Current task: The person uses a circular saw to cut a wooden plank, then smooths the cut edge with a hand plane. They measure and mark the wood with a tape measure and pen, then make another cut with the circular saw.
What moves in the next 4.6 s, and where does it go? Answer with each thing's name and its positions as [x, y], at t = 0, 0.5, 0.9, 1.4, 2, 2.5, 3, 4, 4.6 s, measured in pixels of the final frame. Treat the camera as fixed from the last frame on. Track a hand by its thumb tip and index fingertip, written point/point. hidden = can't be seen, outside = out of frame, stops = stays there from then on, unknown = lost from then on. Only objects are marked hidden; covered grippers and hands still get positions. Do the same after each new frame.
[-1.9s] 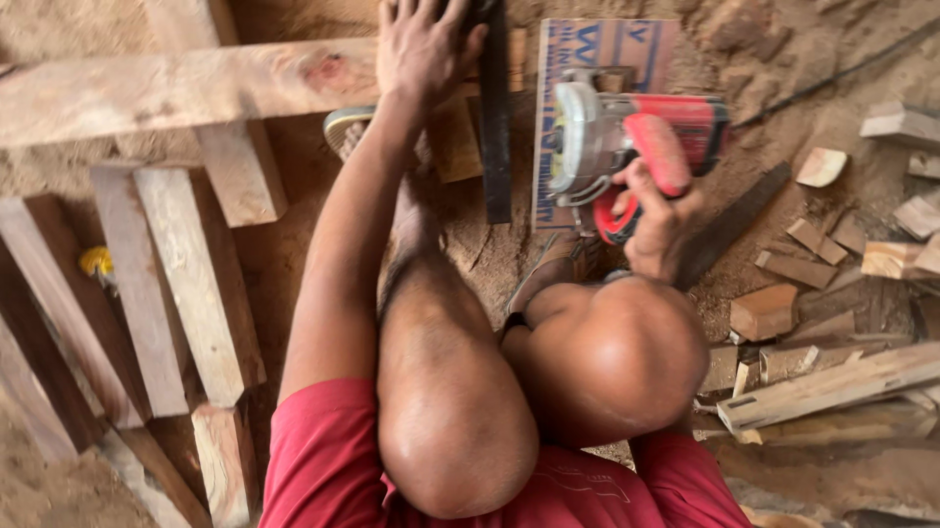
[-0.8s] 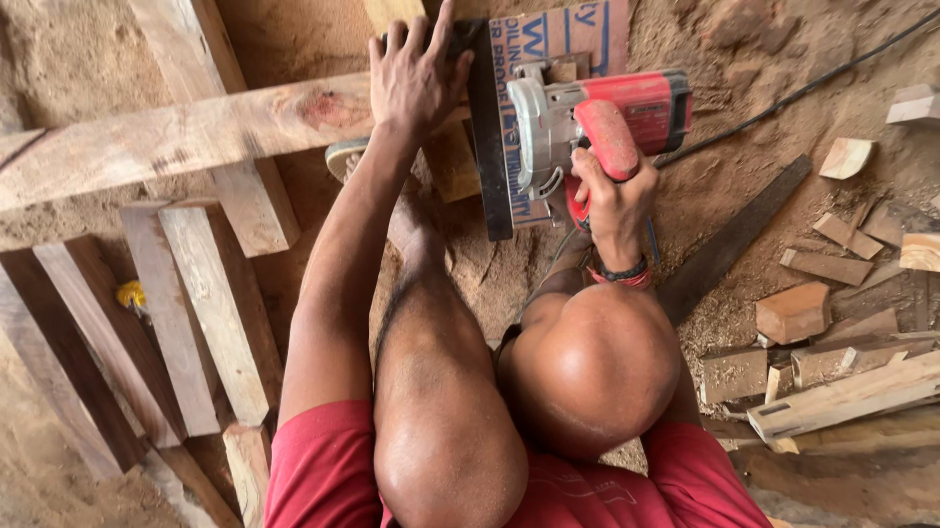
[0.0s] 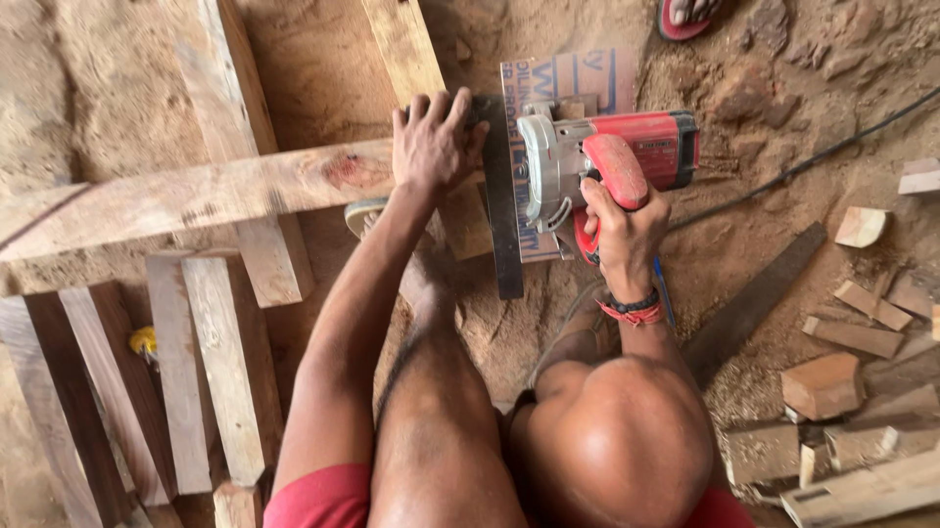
red circular saw with plywood base: [590, 161] [582, 95] [604, 34] [661, 185] [648, 205] [652, 204] [606, 213] [619, 182] [620, 172]
black metal try square: [501, 188] [496, 183] [502, 182] [486, 155] [179, 68] [308, 140] [284, 117] [275, 128] [284, 110]
left hand: [485, 127]/[464, 91] [480, 117]/[461, 80] [478, 112]/[455, 73] [440, 122]/[439, 73] [134, 140]/[134, 139] [282, 227]/[306, 177] [270, 215]/[295, 154] [284, 226]/[286, 149] [275, 198]/[293, 128]
right hand: [589, 185]/[592, 191] [582, 102]/[585, 111] [639, 15]/outside [703, 202]/[700, 180] [683, 210]/[683, 190] [697, 190]/[691, 169] [687, 163]/[661, 171] [675, 101]/[670, 119] [674, 95]/[666, 116]

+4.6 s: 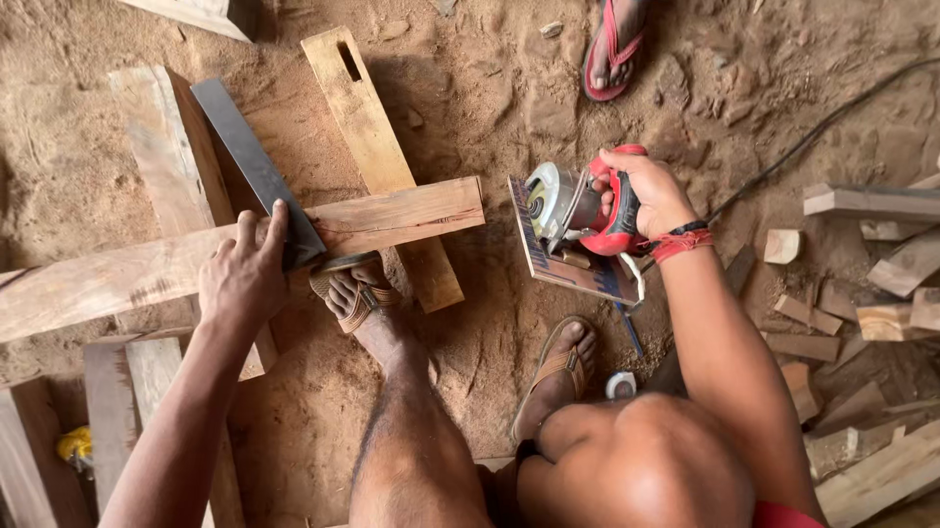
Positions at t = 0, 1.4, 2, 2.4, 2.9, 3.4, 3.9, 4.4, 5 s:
red circular saw with plywood base: [574, 217] [576, 220] [578, 223] [581, 218] [577, 214] [576, 217] [570, 224] [573, 240] [551, 230]
black metal try square: [270, 188] [263, 186] [234, 153] [269, 231] [214, 214] [296, 184] [429, 143] stops
long wooden plank with reddish knot: [213, 260] [175, 274] [162, 264] [221, 265] [181, 265] [187, 266] [191, 258] [220, 251] [220, 251]
left hand: [259, 270]/[278, 203] [244, 271]/[271, 205] [225, 249]/[255, 190] [209, 304]/[226, 235] [205, 309]/[187, 234] [278, 280]/[301, 209] [425, 236]/[442, 171] [429, 239]/[443, 170] [420, 242]/[447, 174]
right hand: [606, 152]/[603, 168] [604, 153]/[604, 165] [604, 156]/[601, 172] [606, 154]/[603, 168] [595, 154]/[594, 169] [593, 153]/[594, 167] [591, 164]/[593, 177] [598, 210]/[589, 197] [569, 253]/[566, 242]

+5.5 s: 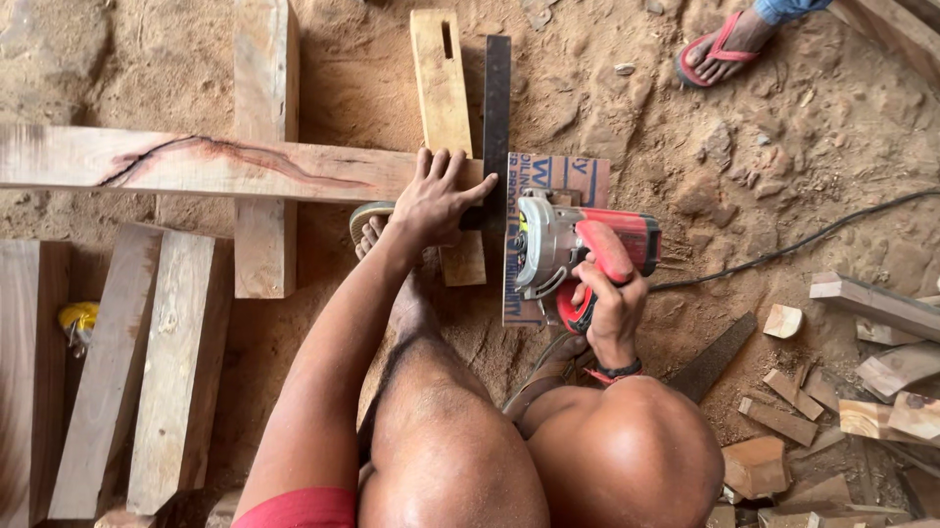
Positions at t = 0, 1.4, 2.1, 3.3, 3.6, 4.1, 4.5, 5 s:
red circular saw with plywood base: [573, 243] [634, 159] [654, 131] [713, 281] [693, 265] stops
black metal try square: [495, 139] [501, 154] [493, 148] [309, 250] [312, 322] [319, 347] stops
long wooden plank with reddish knot: [228, 167] [228, 167] [228, 167] [228, 167] [228, 167] [212, 171] [199, 187] [184, 186]
hand saw with white handle: [709, 364] [709, 364] [709, 364] [709, 364] [709, 364] [685, 392] [628, 316] [548, 207]
left hand: [448, 229]/[496, 177] [452, 225]/[507, 189] [448, 245]/[499, 187] [317, 353]/[335, 306] [297, 403]/[303, 359] [314, 229]/[301, 143] [287, 232]/[301, 141] [269, 207]/[285, 127]
right hand: [584, 270]/[584, 249] [595, 196]/[595, 205] [663, 132]/[652, 130] [691, 345]/[679, 344] [632, 421]/[647, 429] [585, 399]/[605, 401] [540, 341]/[546, 340] [548, 328]/[543, 339]

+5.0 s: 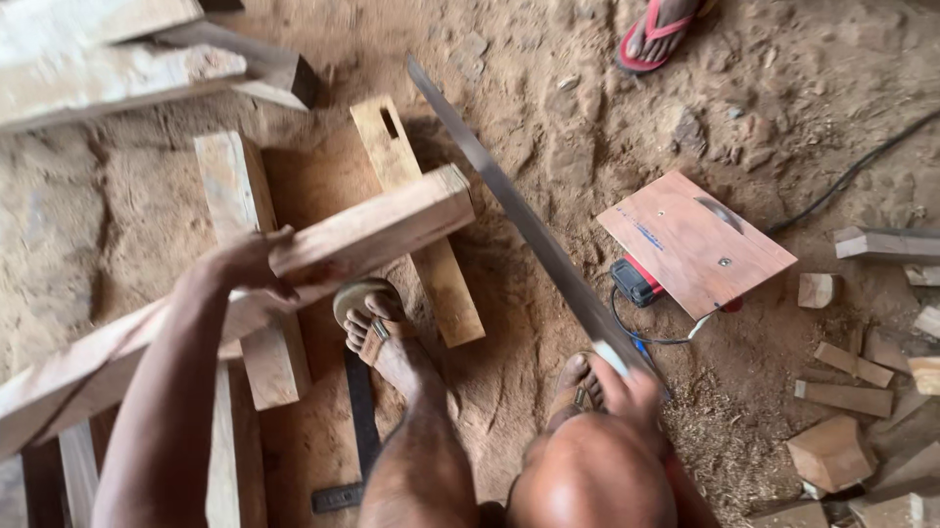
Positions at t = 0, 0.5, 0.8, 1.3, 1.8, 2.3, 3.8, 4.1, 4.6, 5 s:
long wooden plank with reddish knot: [235, 301] [251, 290] [238, 329] [244, 328] [246, 314] [246, 308] [257, 286] [235, 268] [238, 253] [230, 274]
hand saw with white handle: [536, 235] [484, 185] [454, 188] [460, 194] [463, 187] [481, 200] [491, 187] [487, 183] [457, 133] [500, 201]
left hand: [295, 304]/[294, 230] [301, 299]/[277, 222] [294, 338]/[267, 266] [410, 259]/[381, 210] [404, 261]/[383, 217] [408, 261]/[383, 214] [413, 246]/[378, 191] [401, 232]/[362, 171] [390, 234]/[366, 179] [377, 248]/[364, 190]
right hand: [579, 348]/[578, 360] [538, 308]/[540, 310] [521, 305]/[524, 308] [508, 308]/[510, 295] [488, 273]/[488, 275] [497, 291]/[493, 287] [506, 310]/[508, 294] [503, 313]/[500, 306] [457, 235]/[454, 245] [527, 346]/[522, 320]

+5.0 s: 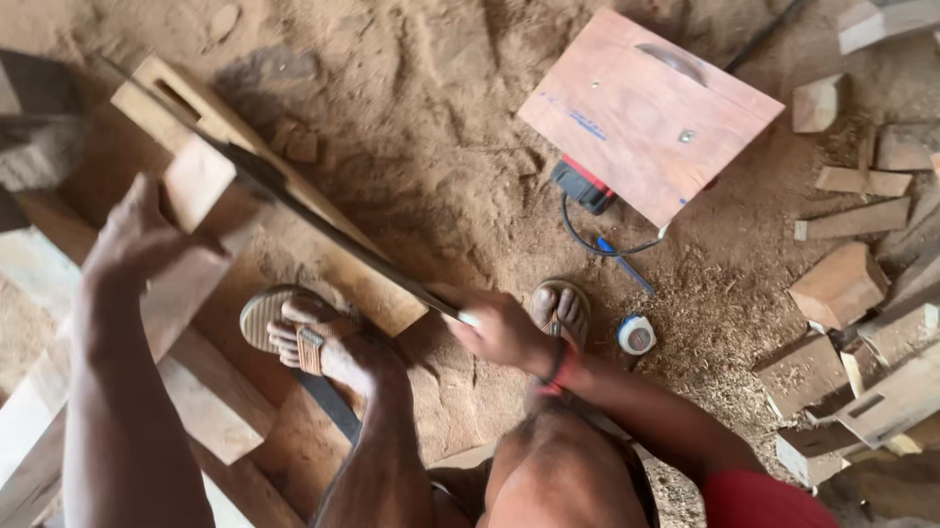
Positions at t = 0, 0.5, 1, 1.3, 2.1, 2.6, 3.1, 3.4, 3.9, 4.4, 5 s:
long wooden plank with reddish knot: [88, 337] [92, 316] [111, 361] [124, 374] [112, 368] [195, 200] [122, 329] [122, 329] [122, 329] [109, 355] [140, 316]
hand saw with white handle: [286, 194] [442, 309] [249, 193] [252, 172] [315, 193] [709, 367] [776, 293] [749, 291] [693, 227] stops
small wood offcut: [300, 145] [300, 145] [300, 145] [300, 145] [300, 145] [300, 145] hidden hidden hidden hidden [338, 145]
left hand: [226, 255]/[170, 184] [226, 251]/[190, 186] [253, 261]/[171, 204] [246, 252]/[199, 220] [249, 253]/[191, 215] [283, 260]/[224, 208] [425, 406]/[430, 347] [457, 443]/[464, 383] [222, 319]/[179, 304] [163, 294]/[130, 291] [180, 286]/[146, 280]
right hand: [445, 312]/[429, 285] [444, 319]/[439, 311] [430, 314]/[421, 287] [391, 287]/[383, 279] [419, 295]/[427, 303] [655, 345]/[669, 322] [734, 359]/[763, 337] [693, 350]/[721, 325] [503, 270]/[501, 252] [276, 108]/[239, 81] [368, 141]/[369, 131]

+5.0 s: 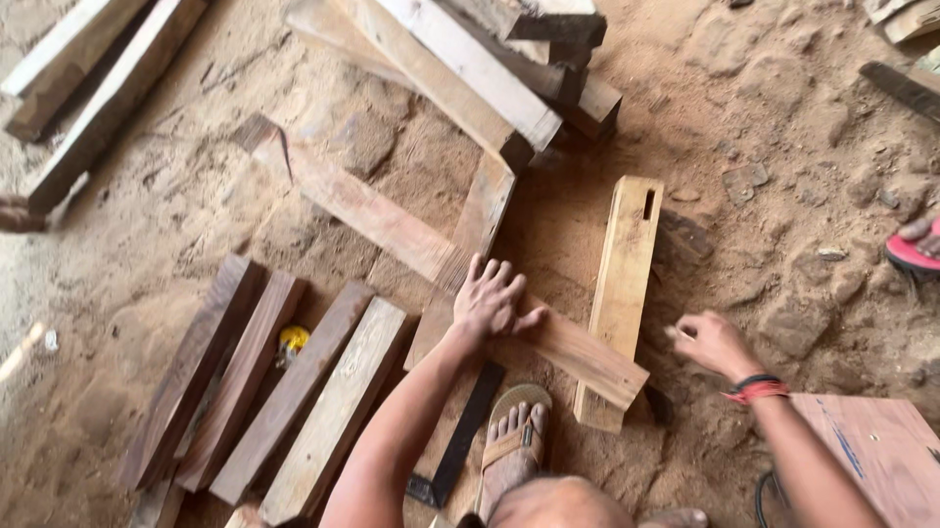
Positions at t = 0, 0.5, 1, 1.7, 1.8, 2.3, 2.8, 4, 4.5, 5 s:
long wooden plank with reddish knot: [448, 267] [440, 256] [426, 279] [447, 313] [443, 320] [508, 336] [479, 340] [606, 333] stops
white and blue tape measure: hidden hidden hidden hidden hidden hidden hidden outside [613, 464] [542, 447]
blue pen: outside outside outside outside outside outside outside hidden [655, 479] [673, 413]
left hand: [545, 312]/[518, 280] [542, 315]/[517, 280] [516, 346]/[497, 302] [456, 360]/[411, 345] [435, 348]/[393, 344] [464, 363]/[434, 300] [465, 365]/[493, 309] [593, 433]/[608, 393] [600, 495]/[606, 471] [535, 435]/[545, 441]
right hand: [678, 344]/[680, 338] [615, 294]/[630, 262] [574, 420]/[594, 378] [588, 441]/[613, 384] [598, 441]/[617, 395] [699, 439]/[699, 427] outside outside [632, 484]/[650, 454] [653, 422]/[673, 409]

